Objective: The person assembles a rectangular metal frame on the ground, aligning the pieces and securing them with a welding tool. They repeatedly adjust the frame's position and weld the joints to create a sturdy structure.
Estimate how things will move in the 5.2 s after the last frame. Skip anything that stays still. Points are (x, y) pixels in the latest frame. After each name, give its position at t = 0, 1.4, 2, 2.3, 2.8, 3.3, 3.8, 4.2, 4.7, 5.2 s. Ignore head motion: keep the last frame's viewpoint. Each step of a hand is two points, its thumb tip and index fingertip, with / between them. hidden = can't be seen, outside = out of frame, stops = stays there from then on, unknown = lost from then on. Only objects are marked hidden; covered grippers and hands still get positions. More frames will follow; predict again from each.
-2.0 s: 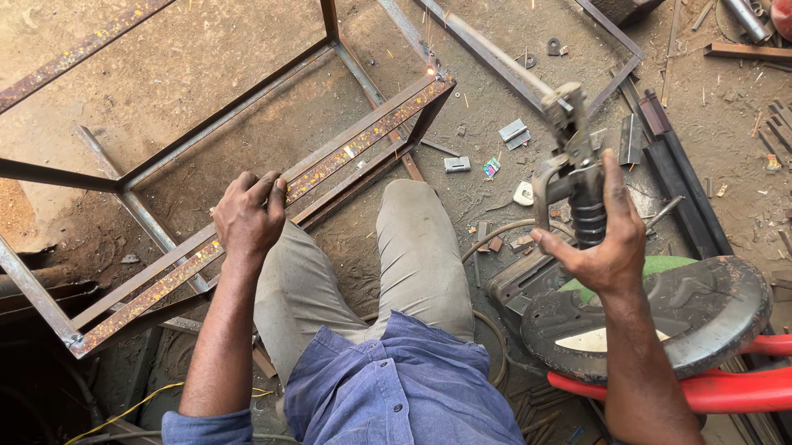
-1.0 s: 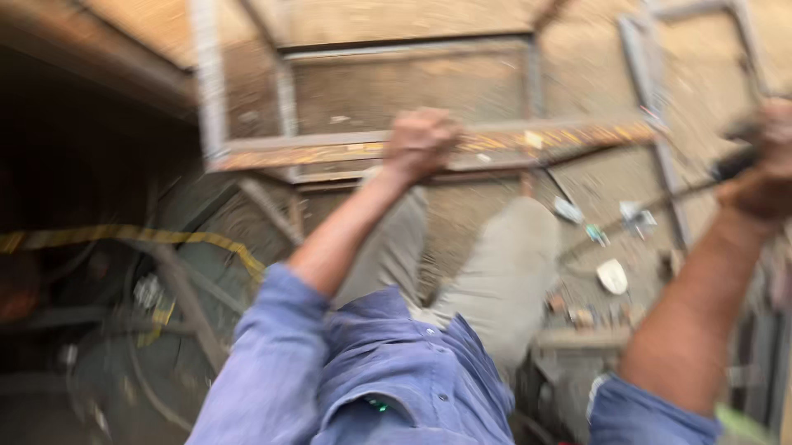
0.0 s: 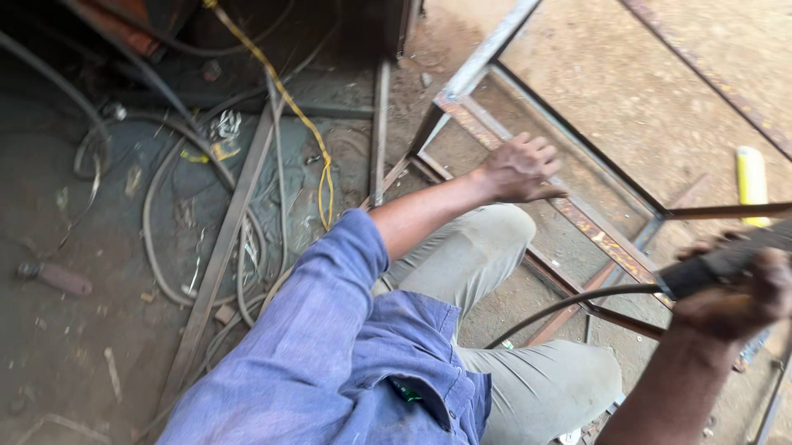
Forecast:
welding electrode holder with rod: (730, 260) (578, 273) (561, 260) (559, 258) (557, 256) (556, 256) (753, 283) outside outside outside
left hand: (567, 200)/(546, 169) (553, 209)/(530, 167) (551, 202)/(526, 164) (549, 191)/(531, 166) (535, 182)/(535, 163) (537, 176)/(533, 165) (552, 212)/(532, 161) (590, 236)/(593, 187) (616, 256)/(630, 222) (619, 255)/(630, 219)
right hand: (750, 258)/outside (527, 323)/(616, 266) (517, 316)/(594, 252) (516, 314)/(593, 249) (516, 314)/(591, 249) (514, 313)/(590, 248) (661, 302)/outside outside outside outside

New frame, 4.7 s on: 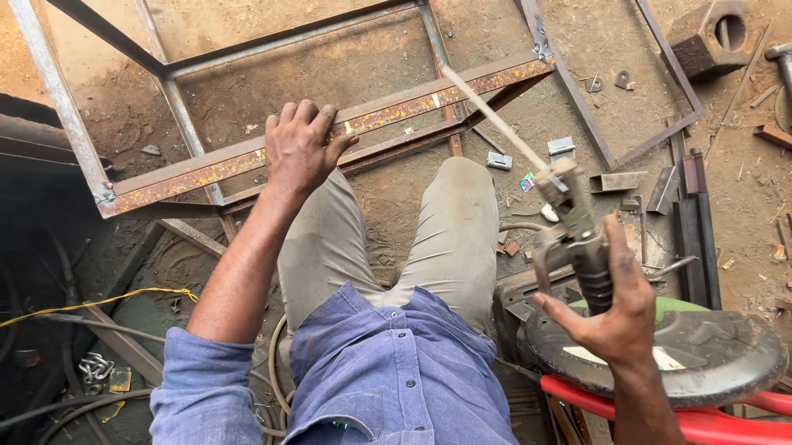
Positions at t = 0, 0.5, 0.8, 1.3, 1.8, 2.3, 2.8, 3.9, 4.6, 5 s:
welding electrode holder with rod: (580, 235) (540, 240) (536, 236) (537, 236) (540, 233) (541, 230) (545, 228) (433, 250) (428, 242) (428, 240)
left hand: (357, 140)/(332, 111) (355, 138)/(327, 110) (353, 137)/(327, 109) (353, 137)/(326, 108) (355, 136)/(328, 108) (355, 137)/(328, 108) (356, 136)/(330, 106) (351, 158)/(339, 145) stops
right hand: (536, 299)/(612, 218) (513, 301)/(568, 220) (510, 299)/(565, 214) (510, 299)/(562, 215) (511, 296)/(564, 211) (513, 294)/(567, 211) (517, 294)/(570, 208) (444, 316)/(446, 219) (440, 311)/(441, 213) (439, 311)/(441, 211)

